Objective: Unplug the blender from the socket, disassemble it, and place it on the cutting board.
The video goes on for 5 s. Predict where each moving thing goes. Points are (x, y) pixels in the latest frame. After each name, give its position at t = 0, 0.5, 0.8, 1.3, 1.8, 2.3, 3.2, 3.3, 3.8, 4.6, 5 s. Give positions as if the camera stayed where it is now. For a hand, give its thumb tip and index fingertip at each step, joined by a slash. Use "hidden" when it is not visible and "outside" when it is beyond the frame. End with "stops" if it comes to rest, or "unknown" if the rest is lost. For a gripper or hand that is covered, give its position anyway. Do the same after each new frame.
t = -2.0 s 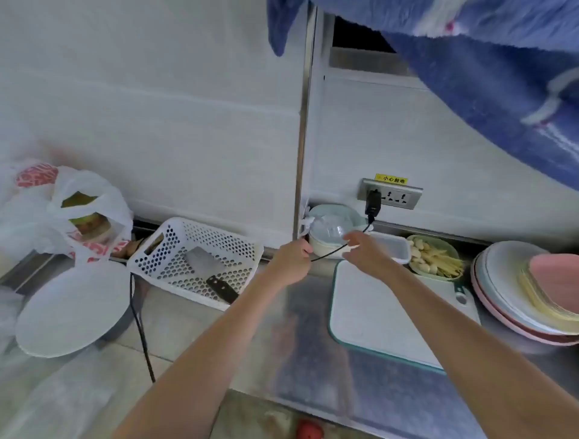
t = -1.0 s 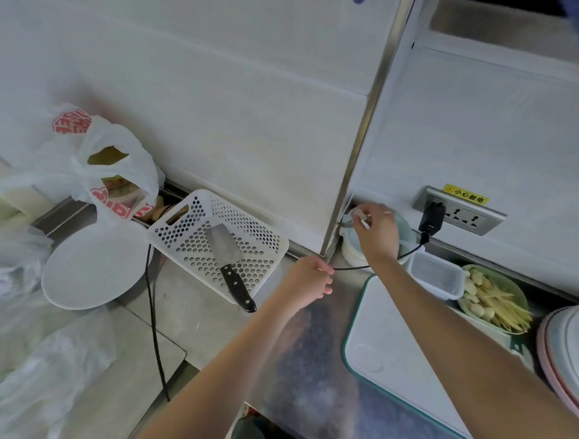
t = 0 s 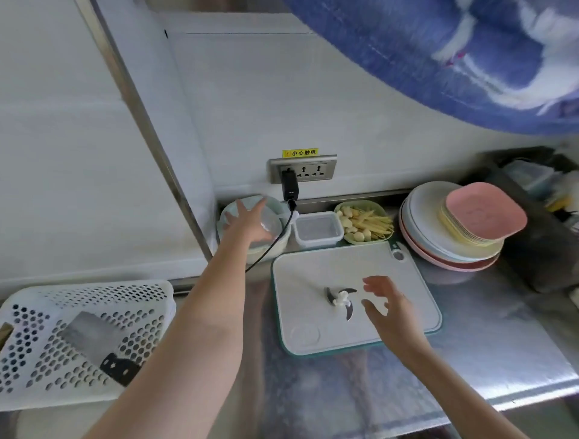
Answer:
chopper blade with white hub: (341, 300) (341, 300) (341, 300) (341, 300) (341, 300) (341, 300) (341, 300) (341, 300) (341, 300) (341, 302) (303, 317)
clear plastic chopper bowl: (263, 222) (233, 191) (234, 190) (224, 190) (224, 196) (223, 200) (301, 308) (303, 306) (303, 306) (302, 313) (300, 325)
round white chopper lid: hidden (262, 226) (251, 212) (254, 212) (249, 194) (282, 197) (402, 301) (400, 302) (403, 308) stops
left hand: (273, 234)/(264, 198) (254, 208)/(235, 177) (252, 224)/(223, 183) (246, 209)/(211, 175) (244, 215)/(214, 179) (237, 225)/(204, 185) (285, 326)/(279, 298) (288, 321)/(274, 301) (292, 340)/(281, 313) (279, 326)/(276, 324) (282, 338)/(276, 327)
right hand: (364, 302)/(363, 284) (309, 241)/(298, 235) (266, 222)/(266, 217) (250, 235)/(256, 219) (260, 183)/(263, 197) (308, 193)/(297, 198) (404, 325)/(394, 293) (397, 326)/(390, 298) (429, 318)/(432, 304) (341, 306)/(335, 301) (315, 312)/(305, 305)

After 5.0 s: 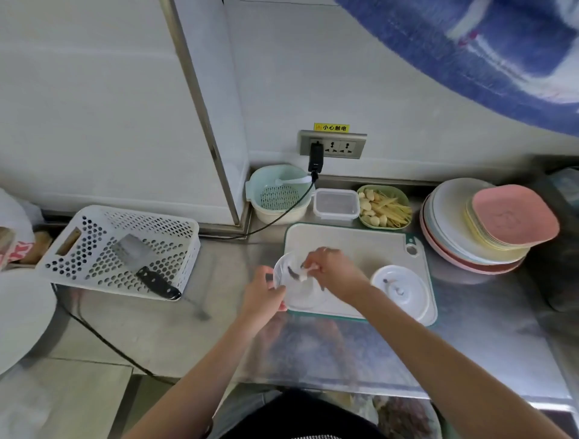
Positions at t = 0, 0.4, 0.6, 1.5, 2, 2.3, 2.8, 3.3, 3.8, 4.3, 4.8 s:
chopper blade with white hub: (301, 273) (298, 284) (303, 281) (313, 280) (313, 280) (313, 280) hidden hidden hidden hidden hidden
clear plastic chopper bowl: (298, 281) (297, 275) (300, 276) (313, 278) (314, 278) (316, 282) (313, 288) (299, 290) (304, 288) (283, 289) (274, 286)
round white chopper lid: (400, 292) (400, 292) (400, 292) (391, 298) (366, 251) (342, 255) (314, 260) (305, 277) (309, 269) (297, 277) (287, 273)
left hand: (280, 287)/(277, 277) (284, 287)/(283, 277) (281, 288)/(282, 276) (289, 290)/(288, 275) (293, 285)/(288, 270) (303, 268)/(304, 256) (314, 247)/(314, 245) (278, 273)/(284, 266) (289, 283)/(291, 273) (286, 251)/(313, 263) (286, 244)/(310, 252)
right hand: (312, 271)/(305, 264) (304, 282)/(300, 276) (303, 281)/(304, 277) (365, 299)/(394, 261) (375, 238)/(390, 234) (352, 256)/(356, 248) (295, 286)/(316, 228) (297, 308)/(302, 244) (288, 293)/(311, 243) (290, 320)/(285, 241) (276, 313)/(278, 236)

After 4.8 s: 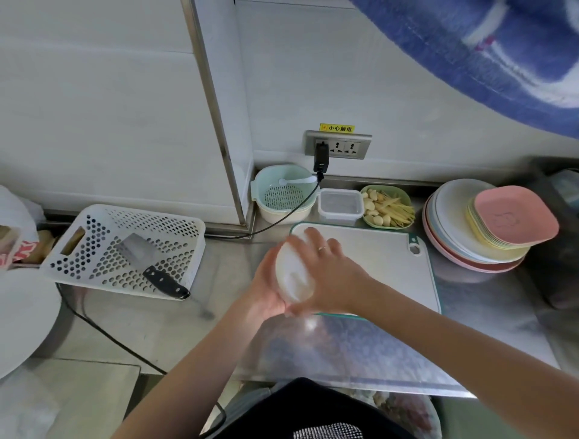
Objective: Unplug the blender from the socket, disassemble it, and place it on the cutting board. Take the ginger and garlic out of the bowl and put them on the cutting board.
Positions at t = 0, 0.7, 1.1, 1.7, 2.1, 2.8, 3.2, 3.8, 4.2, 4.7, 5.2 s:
clear plastic chopper bowl: (282, 286) (285, 293) (269, 283) (264, 299) (257, 299) hidden hidden hidden hidden hidden hidden
round white chopper lid: (297, 272) (295, 281) (282, 269) (261, 273) stops
white cutting board with green rim: (364, 270) (364, 270) (364, 270) (364, 270) (360, 272) (360, 292) stops
bunch of thin ginger strips: (397, 209) (397, 209) (397, 209) (397, 209) (397, 209) (397, 209) (397, 209) (391, 206) (398, 207) (413, 226) (370, 290)
left hand: (295, 244)/(318, 252) (311, 267)/(327, 266) (271, 236)/(296, 248) (243, 260)/(237, 251) (302, 316)/(315, 282) (315, 265)/(319, 261) (303, 248)/(307, 244) (301, 251)/(306, 249) (301, 250)/(306, 247) (344, 240)/(348, 233) (354, 270)/(363, 266)
right hand: (287, 312)/(288, 236) (305, 320)/(267, 260) (277, 305)/(259, 243) (276, 260)/(285, 234) (380, 311)/(389, 283) (397, 253)/(397, 252) (407, 219)/(406, 208) (397, 206)/(405, 206) (410, 200)/(411, 200) (418, 221)/(414, 227) (378, 295)/(373, 285)

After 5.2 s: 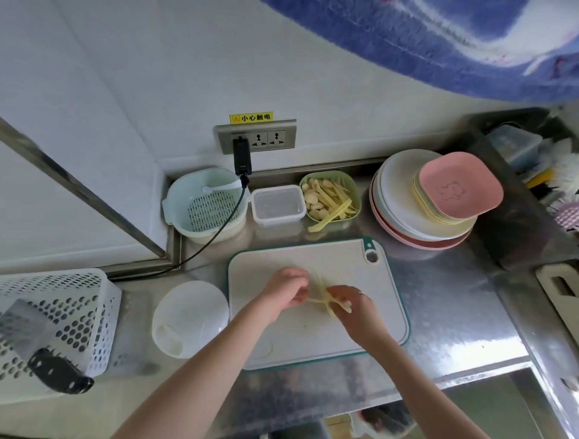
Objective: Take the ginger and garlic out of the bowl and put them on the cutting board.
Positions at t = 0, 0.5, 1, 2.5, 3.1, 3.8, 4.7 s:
bunch of thin ginger strips: (327, 297) (320, 298) (320, 298) (320, 298) (320, 298) (320, 298) (315, 294)
thick ginger strip: (329, 217) (320, 215) (324, 242) (295, 281) (313, 299) (313, 299) (320, 285)
long flat ginger strip: hidden hidden hidden (332, 269) (359, 219) (331, 190) (331, 190)
slender ginger strip: hidden hidden (324, 210) (324, 210) (324, 210) (325, 215) (308, 285)
left hand: (304, 282)/(313, 276) (279, 289)/(287, 279) (277, 284)/(286, 278) (293, 278)/(292, 268) (298, 299)/(289, 281) (274, 313)/(278, 293) (277, 315)/(293, 306)
right hand: (335, 304)/(328, 293) (335, 216)/(330, 209) (328, 260)/(331, 257) (327, 273)/(328, 269) (357, 216)/(354, 209) (331, 215)/(331, 222) (308, 301)/(325, 285)

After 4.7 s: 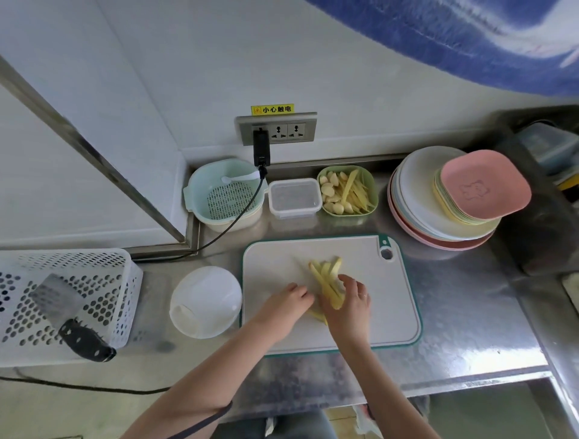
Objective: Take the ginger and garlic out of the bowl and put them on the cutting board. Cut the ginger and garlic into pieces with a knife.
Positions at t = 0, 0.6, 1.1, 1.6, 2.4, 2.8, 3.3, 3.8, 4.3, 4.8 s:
bunch of thin ginger strips: (327, 288) (315, 297) (316, 295) (314, 298) (309, 297) (314, 299) (314, 299) (314, 299) (314, 299) (320, 290)
black-handled kitchen knife: (70, 318) (70, 318) (70, 318) (70, 318) (70, 318) (62, 314) (119, 344) (319, 338) (314, 317) (315, 314)
left hand: (289, 305)/(305, 297) (279, 301)/(295, 281) (281, 299)/(296, 279) (293, 292)/(294, 276) (132, 293)/(107, 287) (83, 318)/(32, 324) (135, 391)/(76, 395) (268, 362)/(260, 362) (265, 354)/(266, 354) (292, 292)/(301, 268)
right hand: (320, 294)/(337, 279) (320, 267)/(329, 255) (369, 207)/(377, 204) (300, 279)/(321, 252) (317, 307)/(308, 274) (223, 305)/(210, 290) (85, 369)/(86, 390) (305, 324)/(320, 363) (307, 319)/(313, 350) (308, 326)/(312, 352)

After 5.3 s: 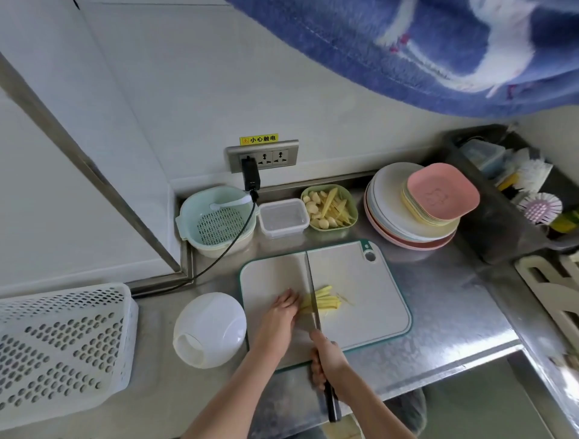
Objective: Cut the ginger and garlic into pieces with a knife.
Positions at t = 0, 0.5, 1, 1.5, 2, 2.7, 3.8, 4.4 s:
black-handled kitchen knife: (317, 324) (321, 320) (324, 316) (363, 308) (392, 303) stops
left hand: (293, 306)/(301, 286) (296, 306)/(301, 289) (296, 307)/(301, 291) (297, 301)/(299, 291) (315, 305)/(312, 284) (302, 304)/(297, 293) (298, 296)/(295, 292) (294, 301)/(308, 289)
right hand: (311, 338)/(318, 359) (320, 320)/(317, 337) (324, 313)/(319, 333) (362, 305)/(358, 327) (395, 294)/(386, 318) (346, 299)/(352, 281) (350, 293)/(353, 283) (324, 295)/(320, 283)

